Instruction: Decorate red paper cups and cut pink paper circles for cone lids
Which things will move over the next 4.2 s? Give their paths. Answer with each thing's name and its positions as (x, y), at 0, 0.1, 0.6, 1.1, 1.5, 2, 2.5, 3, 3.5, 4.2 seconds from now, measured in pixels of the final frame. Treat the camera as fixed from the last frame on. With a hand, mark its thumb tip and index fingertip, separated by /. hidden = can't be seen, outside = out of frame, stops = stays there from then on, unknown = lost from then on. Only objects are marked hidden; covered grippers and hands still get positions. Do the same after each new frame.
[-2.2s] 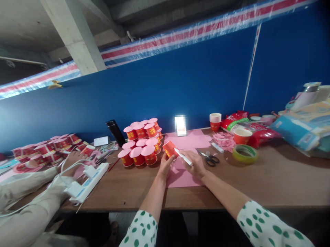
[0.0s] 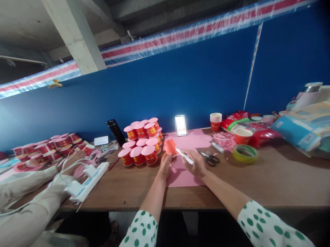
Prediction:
white marker pen: (185, 156) (185, 156) (184, 157) (184, 157) (184, 157) (185, 155) (185, 156) (184, 157) (190, 151) (183, 156)
right hand: (184, 157)/(181, 153) (184, 157)/(181, 153) (184, 158)/(180, 156) (183, 159)/(180, 156) (183, 158)/(179, 155) (184, 157)/(180, 153) (184, 157)/(180, 153) (183, 158)/(180, 155) (187, 153)/(183, 147) (181, 160)/(176, 153)

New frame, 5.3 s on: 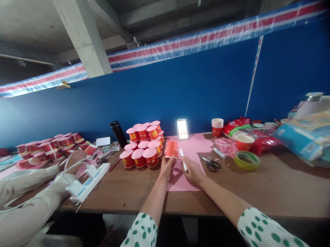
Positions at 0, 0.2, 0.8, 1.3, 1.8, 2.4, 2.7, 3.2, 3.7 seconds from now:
red paper cup: (172, 149) (172, 149) (171, 149) (174, 150) (176, 152) (179, 151) stops
white marker pen: (184, 160) (184, 160) (184, 160) (188, 160) (190, 155) (188, 158) stops
right hand: (182, 164)/(177, 158) (182, 165)/(177, 158) (183, 165)/(177, 157) (186, 162)/(181, 156) (189, 156)/(188, 154) (187, 158)/(185, 157) stops

